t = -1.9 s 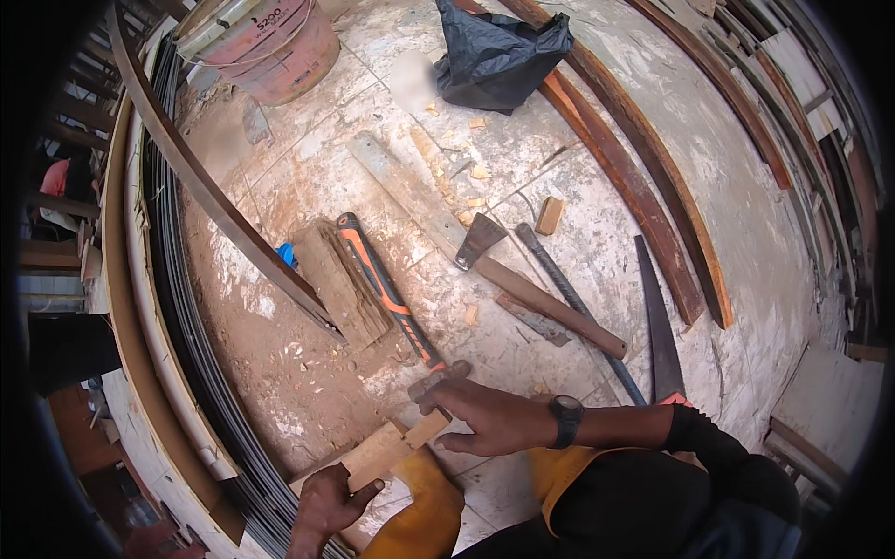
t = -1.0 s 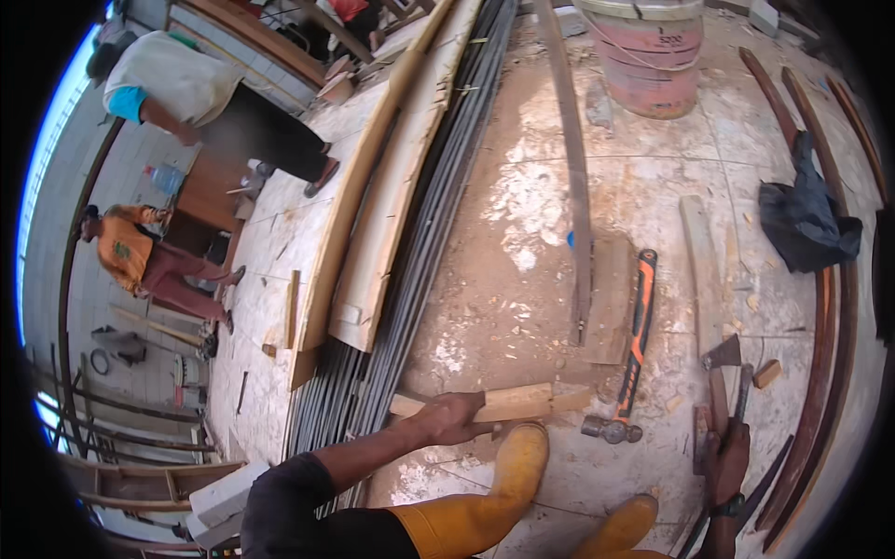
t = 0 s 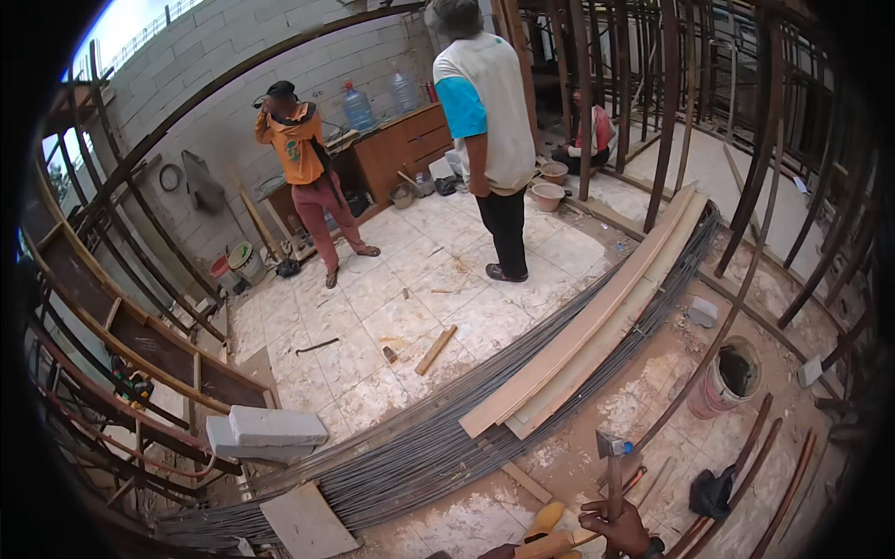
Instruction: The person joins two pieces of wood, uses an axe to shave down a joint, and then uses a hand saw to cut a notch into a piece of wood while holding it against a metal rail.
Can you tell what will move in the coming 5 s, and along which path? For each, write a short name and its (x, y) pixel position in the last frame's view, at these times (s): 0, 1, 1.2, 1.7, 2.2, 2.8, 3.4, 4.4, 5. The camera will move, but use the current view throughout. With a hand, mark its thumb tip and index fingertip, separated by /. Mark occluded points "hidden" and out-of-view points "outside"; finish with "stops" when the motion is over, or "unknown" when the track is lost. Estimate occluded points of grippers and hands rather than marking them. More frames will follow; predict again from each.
light notched wood piece: (548, 545) hidden outside (301, 536) (240, 478) (255, 420) (320, 383) hidden hidden
axe with wooden handle: (614, 486) hidden hidden outside (303, 548) (290, 454) (380, 404) (672, 524) (692, 486)

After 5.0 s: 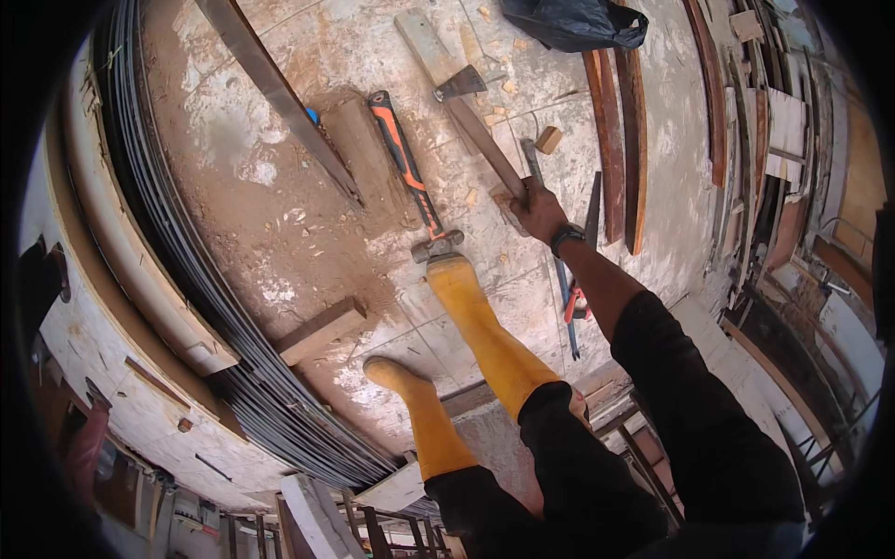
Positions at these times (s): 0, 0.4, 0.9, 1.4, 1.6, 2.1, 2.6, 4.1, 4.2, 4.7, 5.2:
light notched wood piece: hidden hidden hidden (346, 495) (343, 530) outside outside (262, 544) (247, 515) (246, 483) (253, 494)
axe with wooden handle: (484, 140) (489, 145) (476, 178) (476, 178) (476, 178) (476, 178) (476, 178) hidden hidden hidden hidden
hand saw with orange-red handle: (590, 232) (590, 232) (569, 259) (620, 260) (622, 269) (673, 328) outside (197, 463) (182, 433) (181, 408) (216, 440)
weathered notched wood piece: (157, 383) (157, 383) (157, 383) (157, 383) (157, 383) (157, 383) (157, 383) (157, 383) (157, 383) (187, 402) (228, 448)
left hand: (418, 533)/(404, 521) (419, 510)/(403, 502) (420, 485)/(402, 480) (375, 503)/(351, 490) (372, 541)/(345, 522) outside outside (265, 548)/(267, 546) (252, 519)/(252, 517) (249, 484)/(248, 483) (254, 495)/(255, 493)
right hand: (513, 201)/(523, 187) (526, 199)/(531, 186) (532, 294)/(546, 286) (576, 307)/(587, 307) (599, 310)/(605, 311) (658, 469)/(673, 447) unknown

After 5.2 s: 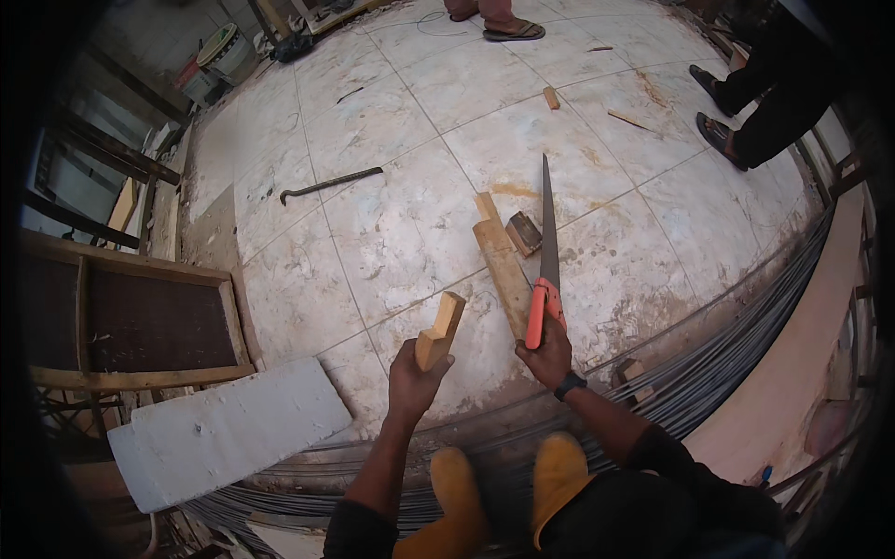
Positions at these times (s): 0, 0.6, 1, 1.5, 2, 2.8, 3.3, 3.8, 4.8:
light notched wood piece: (435, 340) (464, 278) (472, 255) (468, 238) (422, 324) (473, 236) (491, 225) (511, 216) (511, 208)
hand saw with orange-red handle: (550, 259) (585, 277) (563, 260) (601, 240) (590, 247) (590, 247) (601, 252) (621, 238) (582, 238)
weathered notched wood piece: (505, 268) (458, 271) (458, 271) (458, 271) (444, 275) (475, 258) (489, 260) stops
left hand: (454, 358)/(433, 344) (468, 293)/(452, 275) (473, 269)/(462, 251) (475, 252)/(454, 243) (436, 316)/(418, 317) (474, 249)/(458, 233) (495, 240)/(478, 220) (511, 231)/(501, 211) (514, 223)/(498, 207)
right hand: (521, 339)/(539, 307) (577, 341)/(586, 320) (585, 332)/(588, 321) (611, 299)/(617, 302) (479, 325)/(500, 281) (512, 293)/(522, 268) (599, 328)/(603, 312) (633, 315)/(639, 314) (605, 311)/(609, 305)

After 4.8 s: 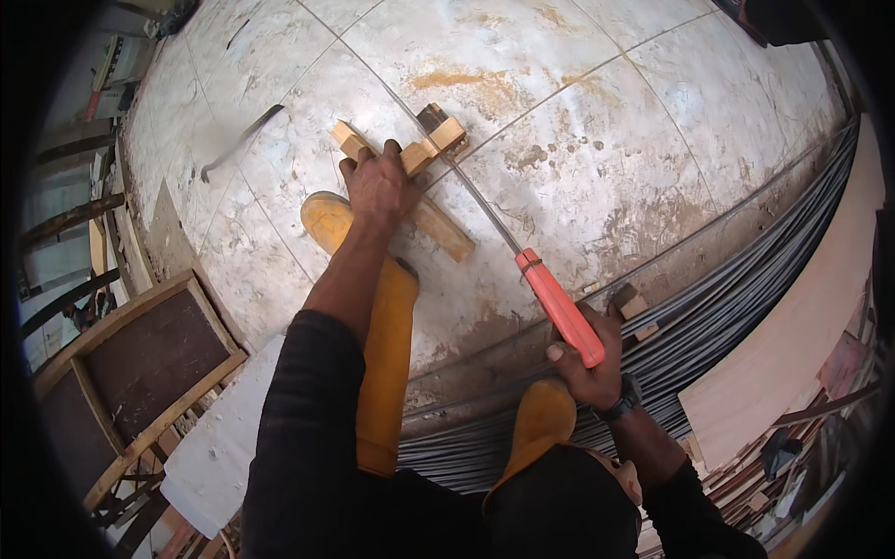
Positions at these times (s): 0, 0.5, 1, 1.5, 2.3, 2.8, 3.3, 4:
light notched wood piece: (415, 155) (412, 165) (410, 172) (411, 172) (410, 172) (410, 162) (389, 156) (396, 163)
hand saw with orange-red handle: (501, 228) (487, 256) (498, 270) (488, 262) (483, 259) (477, 201) (436, 202) (425, 218)
left hand: (423, 176)/(397, 158) (421, 184)/(397, 168) (417, 191)/(395, 169) (417, 190)/(399, 171) (408, 183)/(391, 167) (413, 179)/(395, 167) (391, 180)/(363, 159) (407, 191)/(374, 157)
right hand: (545, 349)/(558, 328) (543, 356)/(552, 341) (550, 352)/(551, 315) (528, 340)/(536, 291) (515, 316)/(516, 274) (534, 298)/(542, 245) (487, 294)/(491, 243) (522, 364)/(531, 295)

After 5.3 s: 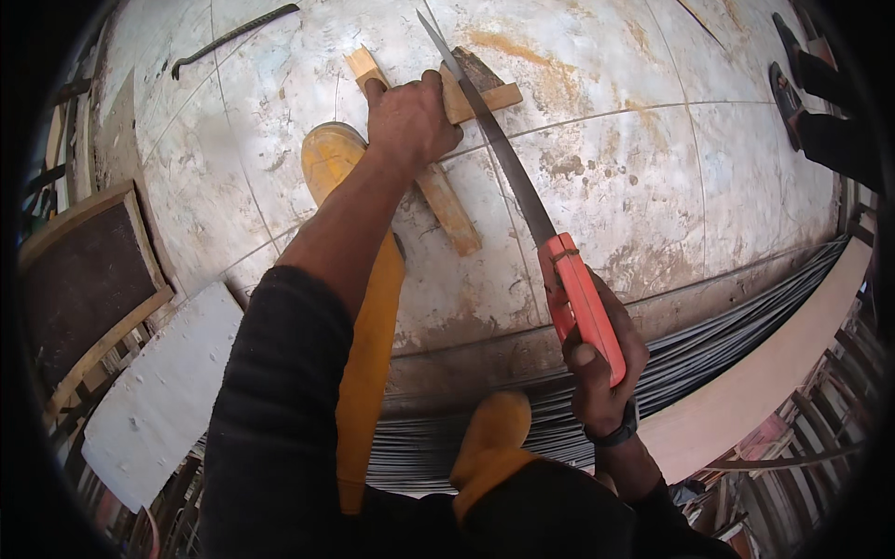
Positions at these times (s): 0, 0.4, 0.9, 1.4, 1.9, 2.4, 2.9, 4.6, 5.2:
light notched wood piece: (453, 101) (461, 96) (457, 94) (452, 96) (457, 97) (471, 78) (481, 53) (486, 75) (484, 64)
hand saw with orange-red handle: (526, 198) (551, 236) (520, 167) (534, 247) (528, 207) (566, 276) (583, 232) (561, 163) (574, 184)
left hand: (443, 124)/(427, 94) (440, 117)/(430, 88) (446, 115)/(430, 83) (442, 123)/(423, 85) (448, 121)/(426, 83) (470, 107)/(441, 63) (493, 89)/(469, 38) (491, 115)/(461, 70) (485, 96)/(460, 49)
right hand: (576, 343)/(585, 273) (614, 366)/(606, 307) (577, 296)/(573, 249) (566, 345)/(574, 294) (571, 334)/(571, 285) (592, 414)/(605, 355) (605, 386)/(623, 326) (610, 286)/(604, 238) (633, 319)/(630, 258)

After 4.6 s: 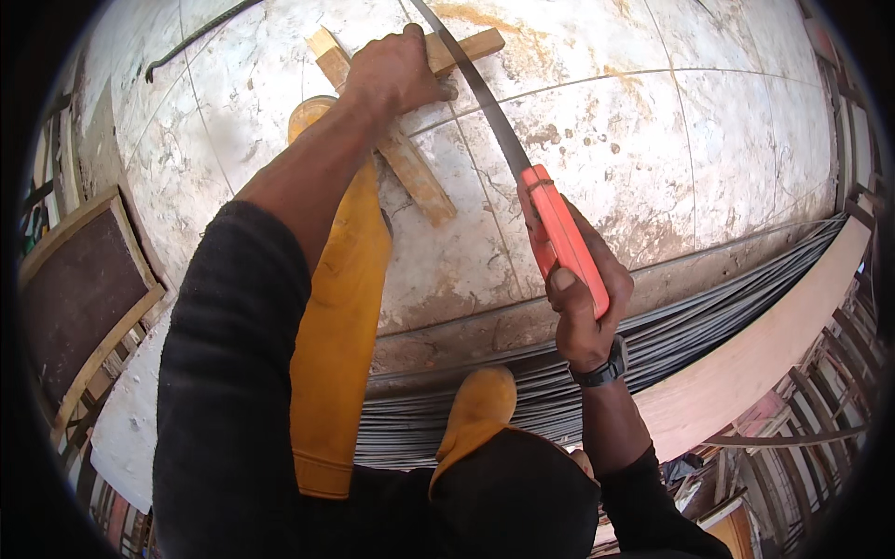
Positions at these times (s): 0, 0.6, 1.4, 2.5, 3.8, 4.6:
light notched wood piece: (439, 53) (437, 42) (437, 56) (454, 69) (451, 70) (471, 59)
hand saw with orange-red handle: (508, 140) (521, 161) (496, 120) (502, 139) (518, 192) (574, 268)
left hand: (447, 94)/(414, 51) (439, 74)/(412, 29) (446, 82)/(417, 47) (454, 93)/(429, 55) (454, 91)/(429, 55) (476, 83)/(449, 44)
right hand: (561, 269)/(563, 216) (587, 305)/(588, 238) (550, 253)/(549, 192) (538, 257)/(547, 200) (551, 296)/(556, 249) (601, 369)/(603, 320)

